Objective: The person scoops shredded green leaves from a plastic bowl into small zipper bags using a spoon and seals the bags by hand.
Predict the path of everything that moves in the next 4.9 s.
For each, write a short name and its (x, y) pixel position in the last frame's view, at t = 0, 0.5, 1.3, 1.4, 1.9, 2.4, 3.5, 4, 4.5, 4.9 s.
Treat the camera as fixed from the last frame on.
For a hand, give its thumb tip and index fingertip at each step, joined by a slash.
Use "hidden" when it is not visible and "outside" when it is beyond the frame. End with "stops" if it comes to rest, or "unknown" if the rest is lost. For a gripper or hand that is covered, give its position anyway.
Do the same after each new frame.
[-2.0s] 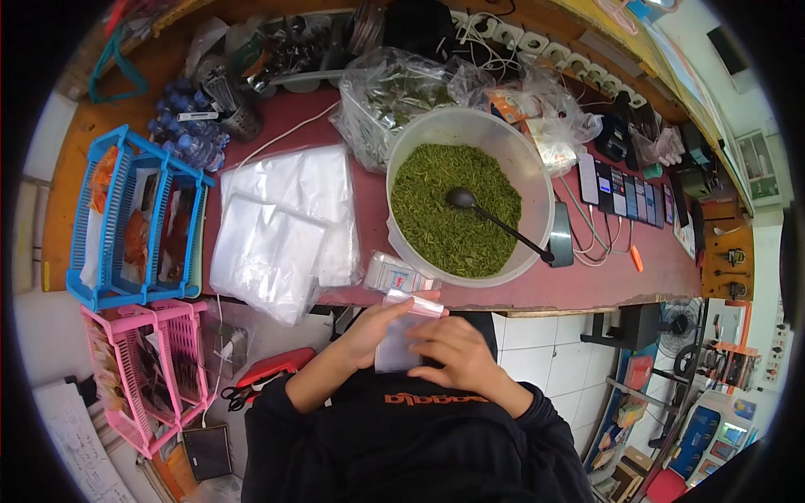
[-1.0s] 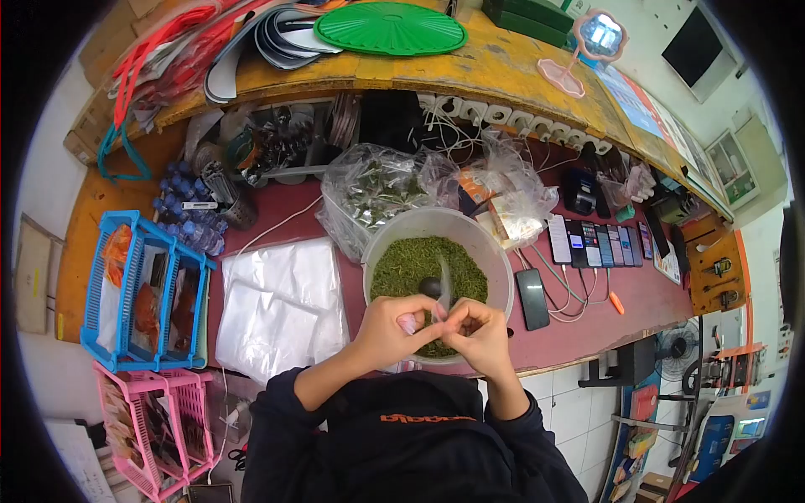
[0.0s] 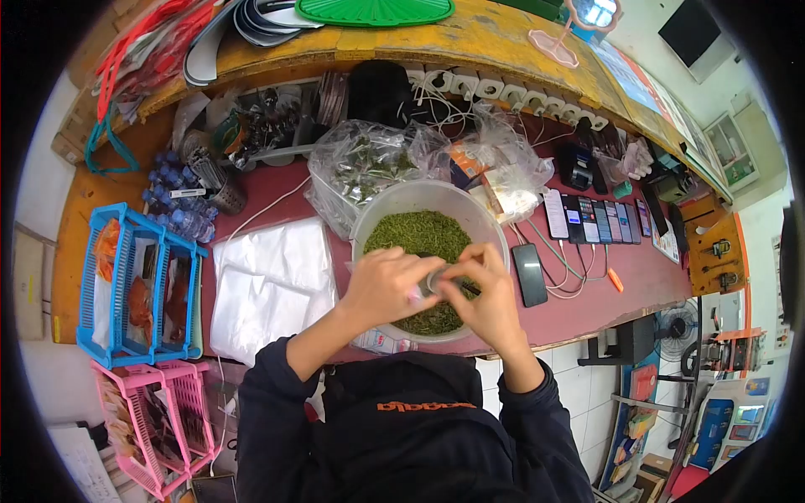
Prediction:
black long-handled spoon: (438, 282) (441, 281) (480, 282) (453, 286) (486, 268) (485, 261) (512, 269) stops
bunch of small empty zipper bags: (414, 294) (345, 270) (332, 277) (335, 276) (363, 267) (394, 267) (394, 287) (324, 148) (409, 278) (403, 293)
small clear zipper bag: (434, 282) (383, 256) (370, 261) (372, 260) (396, 255) (420, 255) (436, 290) (366, 139) hidden hidden
left hand: (439, 293)/(439, 263) (389, 282)/(378, 232) (379, 288)/(366, 237) (381, 289)/(368, 238) (401, 280)/(388, 234) (434, 278)/(411, 243) (425, 281)/(426, 281) (354, 140)/(344, 131) (426, 254)/(439, 249) (436, 285)/(431, 285)
right hand: (448, 286)/(446, 266) (456, 285)/(452, 283) (481, 291)/(483, 289) (462, 294)/(466, 293) (487, 273)/(492, 269) (493, 271)/(499, 267) (435, 285)/(441, 285) (472, 268)/(474, 268) (436, 266)/(438, 260) (435, 289)/(446, 293)

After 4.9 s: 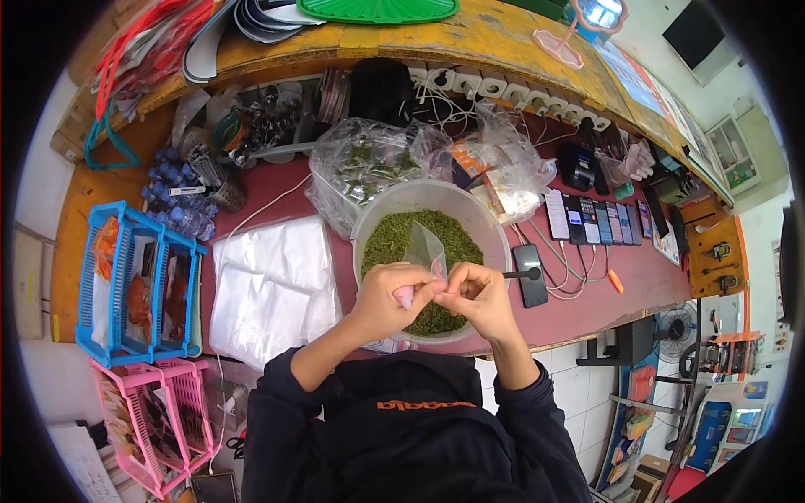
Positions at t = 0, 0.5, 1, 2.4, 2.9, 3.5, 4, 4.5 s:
black long-handled spoon: (511, 275) (511, 275) (511, 275) (504, 283) (482, 233) stops
bunch of small empty zipper bags: (404, 296) (401, 298) (410, 293) (392, 274) (377, 270) (329, 242) (405, 272) (399, 261)
small clear zipper bag: (428, 251) (437, 276) (435, 281) (415, 260) (430, 276) (401, 249) hidden hidden
left hand: (438, 288)/(433, 288) (426, 293)/(407, 292) (439, 294)/(439, 259) (427, 281)/(406, 242) (413, 272)/(415, 270) (368, 230)/(371, 228) (434, 242)/(449, 241) (428, 252)/(438, 252)
right hand: (437, 292)/(447, 295) (457, 285)/(469, 288) (453, 287)/(453, 275) (509, 284)/(516, 272) (446, 275)/(448, 270) (492, 283)/(494, 287) (439, 263)/(446, 254) (446, 263)/(449, 256)

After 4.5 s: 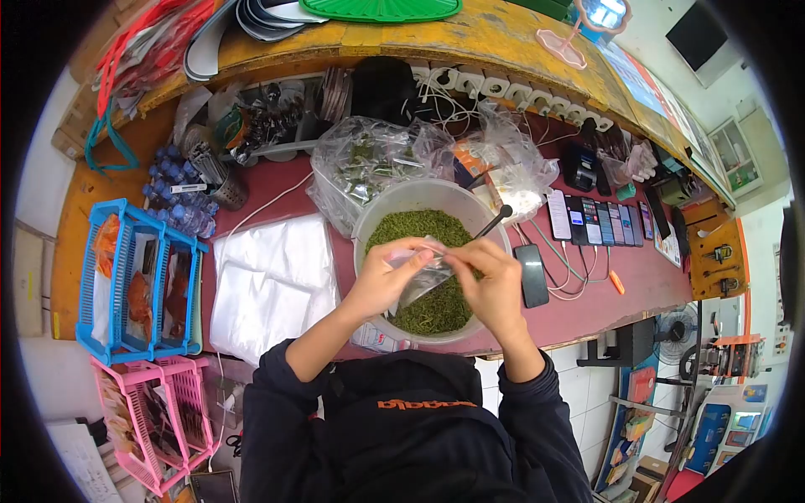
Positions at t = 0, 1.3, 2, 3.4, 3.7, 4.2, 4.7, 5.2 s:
black long-handled spoon: (483, 231) (483, 231) (444, 294) hidden (473, 253) stops
bunch of small empty zipper bags: (400, 260) (422, 296) (345, 258) (380, 265) (383, 275) (379, 276) (394, 203) (383, 254)
small clear zipper bag: (424, 274) (436, 274) (380, 246) (429, 273) (436, 276) (431, 277) (387, 152) hidden
left hand: (429, 252)/(439, 251) (443, 302)/(452, 264) (389, 274)/(374, 223) (412, 270)/(414, 250) (414, 265)/(413, 264) (411, 259)/(412, 256) (423, 205)/(414, 180) (417, 246)/(421, 244)
right hand: (447, 263)/(450, 256) (453, 297)/(449, 282) (438, 296)/(435, 290) (442, 282)/(441, 271) (457, 280)/(459, 281) (458, 288)/(465, 287) (461, 256)/(472, 248) (475, 254)/(475, 246)

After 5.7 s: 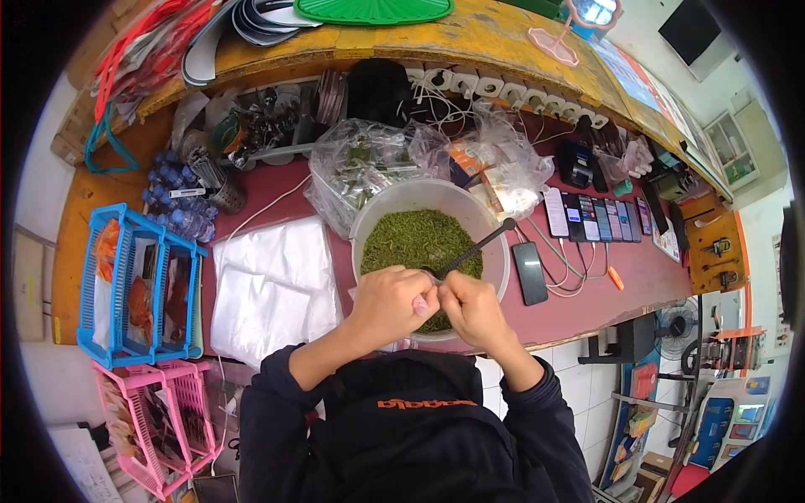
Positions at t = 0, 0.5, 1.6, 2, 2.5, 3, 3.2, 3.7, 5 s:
black long-handled spoon: (469, 253) (469, 253) (482, 266) (484, 261) (455, 260) (432, 258) stops
bunch of small empty zipper bags: (420, 304) (413, 279) (372, 261) (399, 261) (379, 263) (395, 276) (382, 279) (348, 142) (387, 287)
small clear zipper bag: (435, 280) (442, 282) (396, 249) (416, 252) (423, 266) (438, 282) (431, 281) (381, 142) (369, 151)
left hand: (434, 291)/(425, 291) (433, 280)/(430, 256) (408, 268)/(390, 225) (435, 273)/(415, 230) (414, 267)/(411, 235) (431, 273)/(433, 271) (419, 268)/(419, 267) (380, 143)/(362, 127) (414, 270)/(400, 279)
right hand: (440, 288)/(453, 294) (460, 298)/(455, 279) (475, 272)/(474, 259) (486, 267)/(482, 256) (443, 274)/(443, 263) (440, 276)/(444, 275) (447, 279)/(452, 279) (466, 263)/(476, 268) (485, 259)/(491, 266)

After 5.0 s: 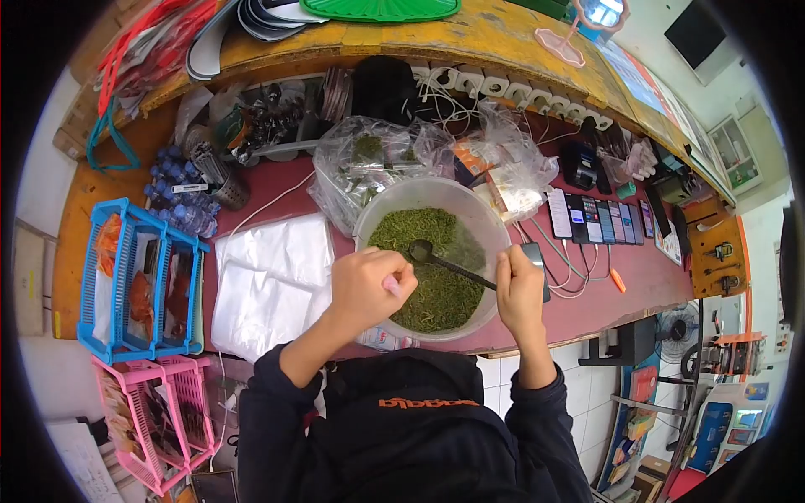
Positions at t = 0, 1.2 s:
bunch of small empty zipper bags: (391, 285) (368, 263)
small clear zipper bag: (470, 253) (399, 248)
left hand: (418, 270)/(404, 278) (406, 270)/(400, 224)
right hand: (490, 259)/(495, 267) (460, 273)/(461, 262)

